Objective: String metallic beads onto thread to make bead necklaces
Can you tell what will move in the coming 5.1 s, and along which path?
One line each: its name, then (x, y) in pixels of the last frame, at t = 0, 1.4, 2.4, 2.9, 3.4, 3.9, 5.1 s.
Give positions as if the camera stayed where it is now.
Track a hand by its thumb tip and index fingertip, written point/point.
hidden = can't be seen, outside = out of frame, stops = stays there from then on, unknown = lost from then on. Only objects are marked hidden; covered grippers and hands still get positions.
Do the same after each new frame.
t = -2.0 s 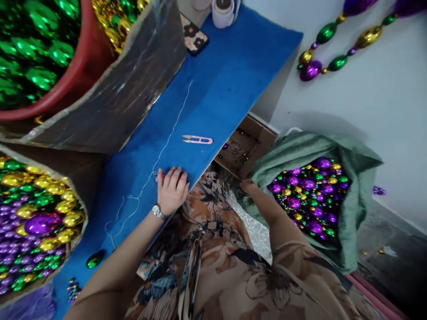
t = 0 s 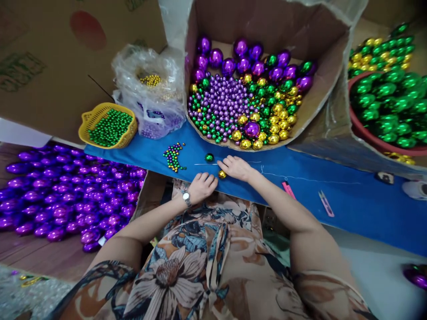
large green metallic bead: (209, 157) (209, 157) (224, 133) (222, 134) (225, 121) hidden hidden
long needle with white thread: (207, 164) (246, 156) (241, 157) (236, 157) (237, 156) (210, 161) (198, 160)
left hand: (212, 183)/(219, 178) (251, 82)/(250, 64) (228, 139)/(229, 125) (227, 138)/(227, 129) (229, 119)/(229, 113) (228, 76)/(219, 61) (152, 138)/(153, 138)
right hand: (225, 166)/(219, 162) (248, 169)/(244, 160) (243, 169)/(240, 163) (240, 168)/(236, 164) (242, 169)/(239, 165) (226, 174)/(221, 172) (202, 170)/(199, 166)

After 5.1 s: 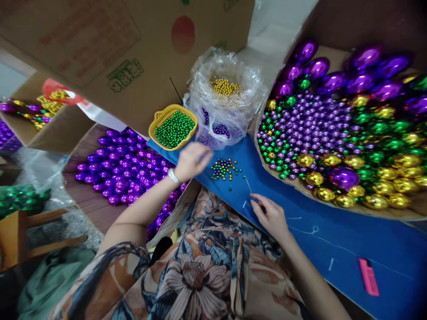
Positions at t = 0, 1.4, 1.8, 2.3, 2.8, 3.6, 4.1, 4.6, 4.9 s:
long needle with white thread: (249, 187) (255, 175) (249, 172) stops
left hand: (211, 153)/(210, 151) (239, 178)/(241, 176) (247, 185)/(249, 172) (220, 128)/(221, 127) (233, 145)/(241, 126) unknown
right hand: (252, 202)/(249, 195) (256, 187)/(257, 180) (253, 184)/(253, 178) stops

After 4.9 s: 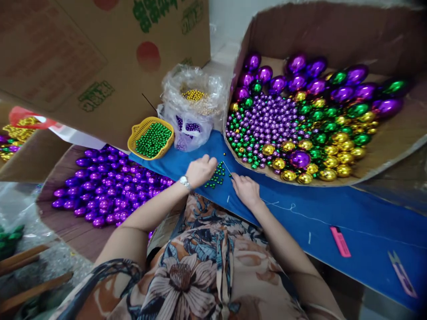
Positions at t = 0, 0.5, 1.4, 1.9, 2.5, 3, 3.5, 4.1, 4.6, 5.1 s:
long needle with white thread: (228, 169) (230, 159) (224, 165) (223, 166) (224, 166) (225, 165) (226, 167) (226, 173) (229, 176) (231, 185)
left hand: (215, 163)/(210, 163) (225, 176)/(220, 169) (195, 73)/(199, 70) (212, 98)/(211, 94) (197, 72)/(191, 73) (225, 169)/(219, 170) (220, 167)/(222, 157) (223, 186)/(223, 166) (217, 185)/(223, 181) (222, 193)/(226, 185)
right hand: (233, 181)/(232, 175) (234, 171)/(234, 165) (230, 175)/(229, 170) (231, 177)/(227, 170) (230, 175)/(228, 169) (230, 176)/(230, 170) (231, 177)/(231, 171) (231, 184)/(229, 174) (236, 190)/(233, 180) (239, 197)/(235, 188)

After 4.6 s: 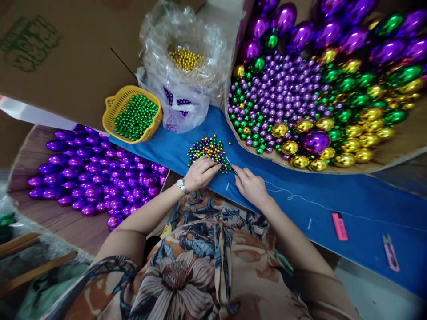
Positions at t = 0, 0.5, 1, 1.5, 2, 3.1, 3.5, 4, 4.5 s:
long needle with white thread: (228, 162) (231, 172) (230, 170) (231, 170) (233, 167) (226, 170) stops
left hand: (215, 173)/(222, 167) (220, 181)/(225, 172) (223, 175)/(226, 169) (226, 174)/(230, 167) (228, 170)/(230, 160) (217, 169)/(221, 163) stops
right hand: (236, 177)/(232, 166) (239, 185)/(234, 175) (237, 181)/(232, 171) (239, 183)/(234, 173) (240, 181)/(236, 171) (235, 181)/(228, 172) (234, 181)/(228, 173) (234, 180)/(227, 172) (233, 179)/(226, 169)

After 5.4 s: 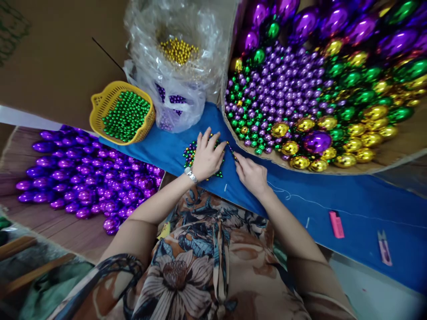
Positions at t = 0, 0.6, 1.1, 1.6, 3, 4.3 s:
long needle with white thread: (231, 149) (231, 148) (227, 158) (224, 162) (227, 157) (226, 156)
string of small multicolored beads: (232, 152) (233, 151) (231, 165) (227, 166) (230, 162) (228, 159)
left hand: (224, 153)/(227, 145) (224, 151)/(230, 143) (212, 155)/(217, 151) (214, 161)/(221, 156) (215, 156)/(219, 151) (218, 158)/(222, 152)
right hand: (237, 164)/(235, 153) (234, 160)/(233, 147) (234, 171)/(231, 161) (232, 174)/(227, 164) (233, 170)/(232, 159) (231, 170)/(231, 159)

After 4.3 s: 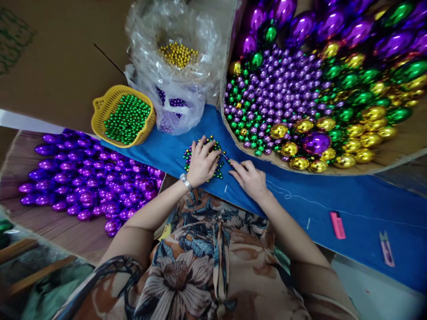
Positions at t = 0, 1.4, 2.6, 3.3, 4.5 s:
long needle with white thread: (226, 157) (227, 165) (224, 165) (226, 168) (228, 172)
string of small multicolored beads: (228, 160) (230, 169) (227, 168) (229, 171) (231, 176)
left hand: (218, 159)/(221, 153) (217, 163)/(221, 159) (214, 166)/(218, 161) (216, 166)/(220, 161) (222, 168)/(221, 170)
right hand: (231, 171)/(231, 161) (236, 179)/(234, 168) (232, 179)/(230, 170) (227, 177)/(228, 164) (224, 177)/(226, 161)

